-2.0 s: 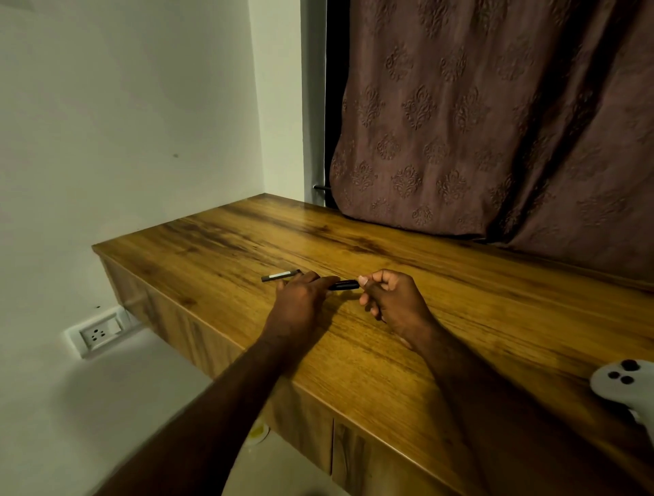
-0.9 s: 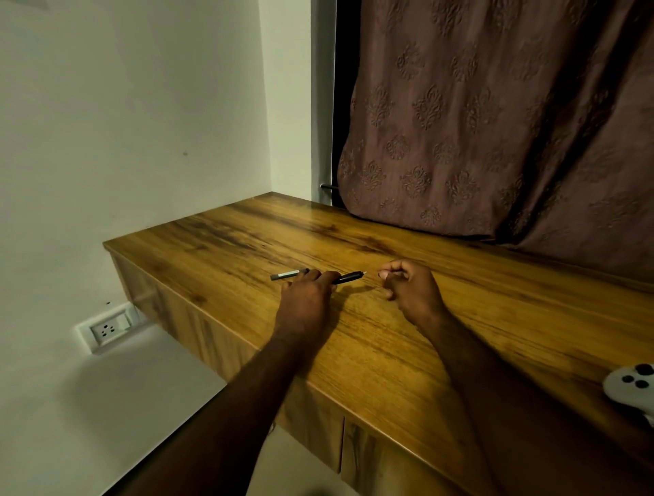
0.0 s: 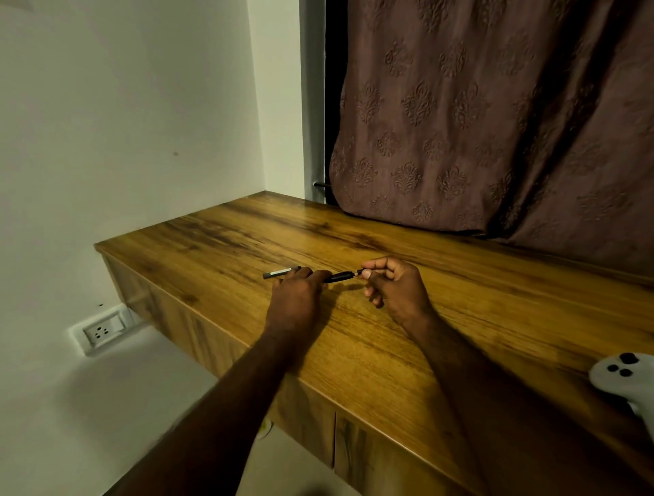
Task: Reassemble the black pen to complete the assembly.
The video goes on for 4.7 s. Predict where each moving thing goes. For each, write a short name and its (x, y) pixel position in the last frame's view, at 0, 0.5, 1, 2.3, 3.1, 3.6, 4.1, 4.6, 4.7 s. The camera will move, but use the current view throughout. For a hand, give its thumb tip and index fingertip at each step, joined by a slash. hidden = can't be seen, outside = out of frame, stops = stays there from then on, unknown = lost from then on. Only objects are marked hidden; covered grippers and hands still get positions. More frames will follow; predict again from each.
black pen: (328, 279) (330, 280) (332, 279) (363, 274) (381, 224) (384, 220) (377, 231) stops
left hand: (329, 285)/(332, 272) (332, 288)/(334, 274) (337, 291)/(337, 275) (329, 292)/(334, 294) (318, 277)/(326, 274) (325, 286)/(327, 259) (326, 288)/(330, 259) (325, 288)/(331, 268) (324, 289)/(330, 268)
right hand: (365, 272)/(363, 268) (360, 273)/(363, 267) (361, 269)/(361, 277) (383, 258)/(382, 262) (423, 192)/(387, 219) (430, 186)/(391, 214) (408, 191)/(383, 222) stops

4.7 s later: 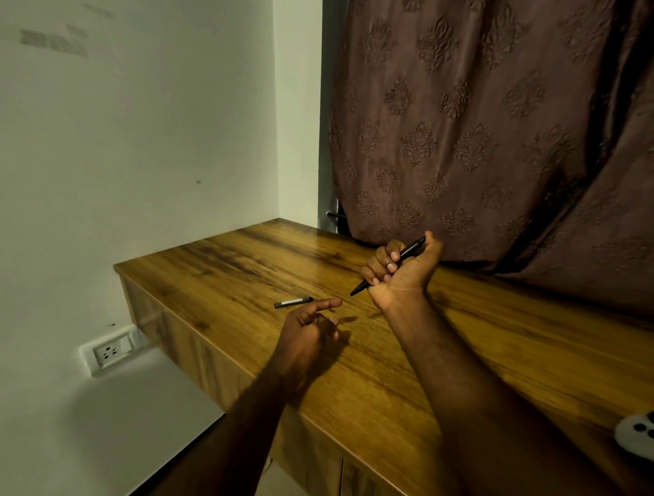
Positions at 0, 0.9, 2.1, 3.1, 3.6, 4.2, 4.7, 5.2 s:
black pen: (389, 265) (390, 269) (380, 273) (355, 284) (321, 291) (311, 317) (310, 319) (306, 309)
left hand: (336, 323)/(342, 303) (336, 322)/(333, 290) (336, 326)/(335, 295) (326, 316)/(329, 308) (278, 298)/(285, 306) (267, 315)/(268, 318) (269, 316)/(269, 319) (266, 306)/(265, 310)
right hand: (426, 232)/(396, 258) (430, 240)/(399, 261) (419, 240)/(388, 265) (385, 255)/(362, 266) (335, 285)/(347, 275) (334, 315)/(327, 308) (333, 316)/(325, 308) (330, 305)/(322, 302)

